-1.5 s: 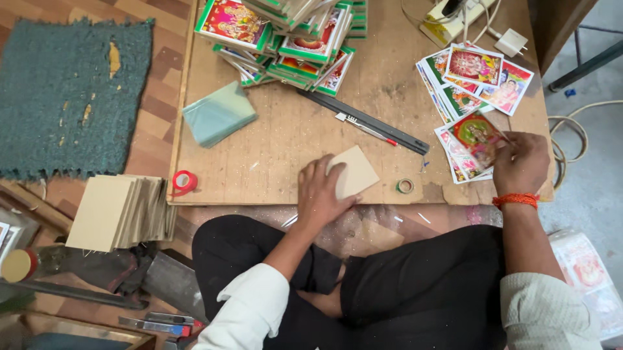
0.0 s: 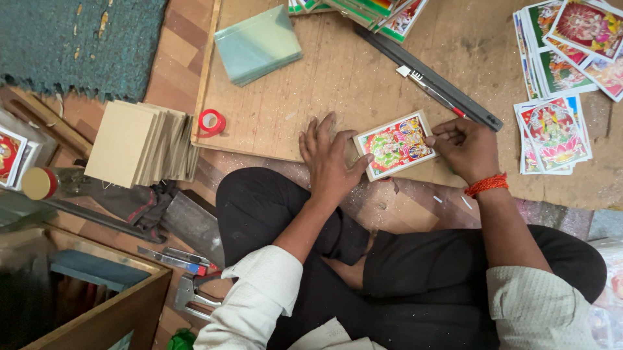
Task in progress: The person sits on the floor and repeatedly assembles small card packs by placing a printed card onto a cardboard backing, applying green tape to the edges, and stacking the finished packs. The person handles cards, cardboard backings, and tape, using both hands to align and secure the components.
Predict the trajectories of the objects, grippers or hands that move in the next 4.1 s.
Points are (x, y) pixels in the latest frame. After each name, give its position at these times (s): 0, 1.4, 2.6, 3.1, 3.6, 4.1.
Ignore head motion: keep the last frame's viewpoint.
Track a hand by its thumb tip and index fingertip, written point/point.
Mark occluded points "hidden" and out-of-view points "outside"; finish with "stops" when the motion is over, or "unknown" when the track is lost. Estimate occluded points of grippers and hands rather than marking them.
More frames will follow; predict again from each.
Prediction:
green tape roll: hidden (457, 168) (387, 201) (383, 200) stops
left hand: (369, 158)/(354, 136) (357, 151)/(344, 129) (354, 140)/(349, 139) (355, 141)/(352, 140) (374, 171)/(361, 124) (347, 124)/(344, 94)
right hand: (429, 141)/(437, 132) (464, 163)/(467, 152) (380, 201)/(385, 198) (377, 200)/(378, 186) stops

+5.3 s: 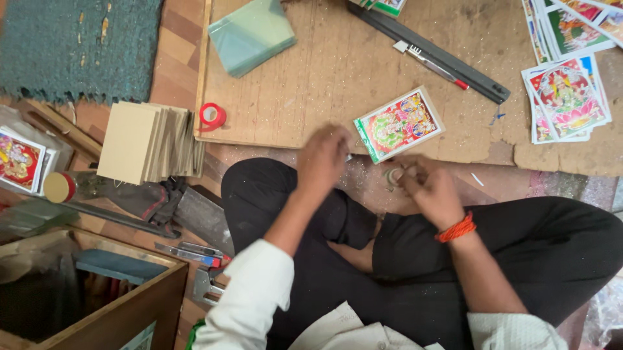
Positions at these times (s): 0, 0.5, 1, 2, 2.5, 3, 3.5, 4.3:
printed card with green and red deity picture: (398, 124) (412, 123) (402, 140) (423, 134) (424, 133) (424, 134) (418, 134) (423, 131)
cardboard backing: (399, 124) (412, 124) (402, 141) (423, 135) (424, 134) (424, 135) (418, 135) (423, 132)
green tape roll: (396, 176) (436, 175) (445, 172) (408, 192) (411, 188) (408, 187) hidden hidden
left hand: (347, 144)/(346, 137) (404, 116)/(415, 78) (370, 148)/(357, 124) (378, 138)/(375, 136) (382, 132)/(377, 130) (381, 133)/(376, 122) (385, 165)/(374, 129) (382, 145)/(379, 126)
right hand: (400, 176)/(396, 159) (442, 180)/(431, 168) (454, 173)/(449, 166) (400, 192)/(406, 187) (403, 189)/(410, 183) (402, 189)/(406, 180) (420, 155)/(457, 110) (388, 188)/(391, 140)

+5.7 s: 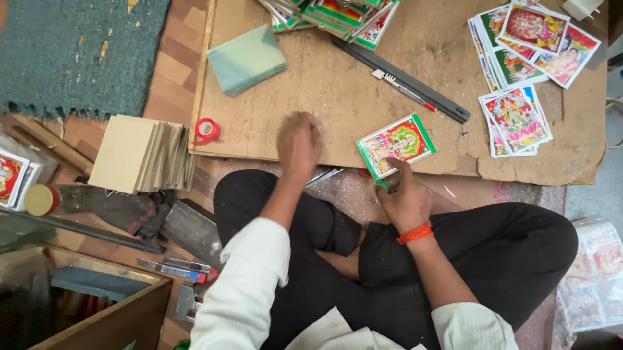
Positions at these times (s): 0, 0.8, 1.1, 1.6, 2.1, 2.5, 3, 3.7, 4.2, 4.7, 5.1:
printed card with green and red deity picture: (396, 146) (395, 145) (397, 147) outside outside outside outside hidden hidden hidden hidden
cardboard backing: (396, 147) (395, 146) (397, 148) outside outside outside outside hidden hidden hidden hidden
green tape roll: (384, 185) (392, 188) (415, 178) (445, 164) stops
printed card with pink lotus deity picture: (516, 118) (516, 118) (516, 118) (516, 118) (505, 116) (508, 116) (506, 120) (403, 147) (374, 145) stops
cardboard backing: (121, 154) (121, 154) (121, 154) (121, 154) (121, 154) (137, 136) (363, 130) (366, 148) (377, 147) stops
left hand: (318, 131)/(318, 126) (351, 180)/(354, 173) (383, 181)/(379, 139) outside (207, 81)/(162, 45) (166, 147)/(124, 123) (362, 158)/(350, 129) (324, 146)/(320, 130) (354, 159)/(343, 142) stops
right hand: (379, 187)/(391, 161) (388, 187)/(387, 162) (431, 168)/(433, 158) (442, 161)/(440, 158) (486, 136)/(515, 116) (493, 131)/(525, 106) (541, 125)/(551, 105) (431, 140)/(435, 122) (409, 135)/(412, 122) (413, 149)/(415, 133) (413, 148)/(414, 135)

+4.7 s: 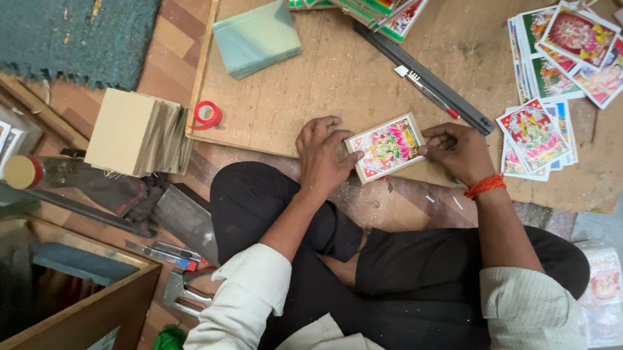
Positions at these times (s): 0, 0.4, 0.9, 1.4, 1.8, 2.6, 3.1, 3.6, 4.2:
green tape roll: (458, 176) (458, 176) (458, 176) (439, 178) (403, 201) (392, 205) (374, 200) stops
left hand: (360, 157)/(350, 139) (360, 157)/(349, 138) (360, 152)/(349, 135) (376, 191)/(380, 173) (394, 208)/(395, 197) (381, 198)/(382, 192) (349, 143)/(345, 141) (347, 144)/(344, 142) (359, 164)/(345, 121)
right hand: (423, 152)/(427, 135) (424, 150)/(426, 137) (451, 147)/(453, 137) (443, 176)/(451, 151) (409, 205)/(415, 188) (390, 207)/(396, 200) (369, 202)/(374, 191) (366, 203)/(370, 187) (370, 201)/(369, 188)

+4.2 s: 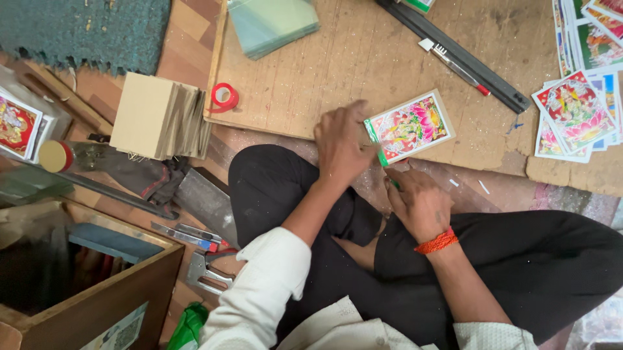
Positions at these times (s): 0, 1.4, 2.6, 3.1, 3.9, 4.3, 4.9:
green tape roll: (392, 182) (398, 179) (389, 182) (388, 184) (386, 187) (437, 170) (418, 174)
printed card with pink lotus deity picture: (409, 127) (406, 124) (405, 125) (405, 125) (390, 137) (406, 134) (425, 130)
cardboard backing: (410, 127) (407, 124) (406, 125) (407, 126) (391, 137) (406, 135) (424, 131)
left hand: (378, 147)/(364, 102) (374, 164)/(377, 160) (363, 118)/(372, 107) (380, 159)/(384, 133) (399, 129)/(429, 97) (388, 111)/(373, 107) (389, 181)/(393, 171)
right hand: (389, 185)/(388, 172) (389, 182)/(399, 147) (385, 185)/(396, 146) (374, 208)/(374, 202) (393, 190)/(389, 180) (442, 174)/(444, 164) (419, 180)/(428, 170)

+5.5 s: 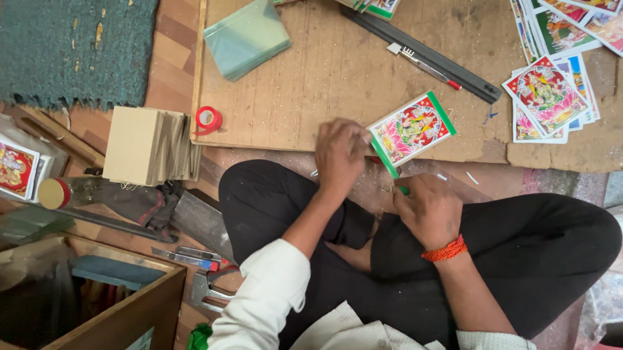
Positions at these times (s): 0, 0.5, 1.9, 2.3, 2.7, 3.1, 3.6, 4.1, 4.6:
green tape roll: (403, 190) (403, 189) hidden hidden hidden hidden (386, 158) (389, 164) (395, 165)
printed card with pink lotus deity picture: (411, 131) (412, 130) (418, 130) (418, 126) (416, 130) (417, 126) (407, 115) stops
cardboard backing: (411, 132) (412, 131) (418, 131) (418, 127) (416, 131) (417, 127) (407, 116) stops
left hand: (367, 138)/(362, 138) (369, 136)/(367, 133) (380, 161)/(373, 129) (376, 137)/(370, 129) (388, 146)/(373, 113) (398, 162)/(380, 120) (374, 140)/(349, 101) (346, 149)/(349, 139) (371, 167)/(376, 160)
right hand: (397, 189)/(401, 182) (397, 190)/(401, 182) (383, 179)/(395, 120) (377, 186)/(387, 121) (380, 192)/(394, 116) (391, 185)/(402, 124) (383, 175)/(407, 140) (381, 169)/(401, 138) (389, 171)/(399, 143)

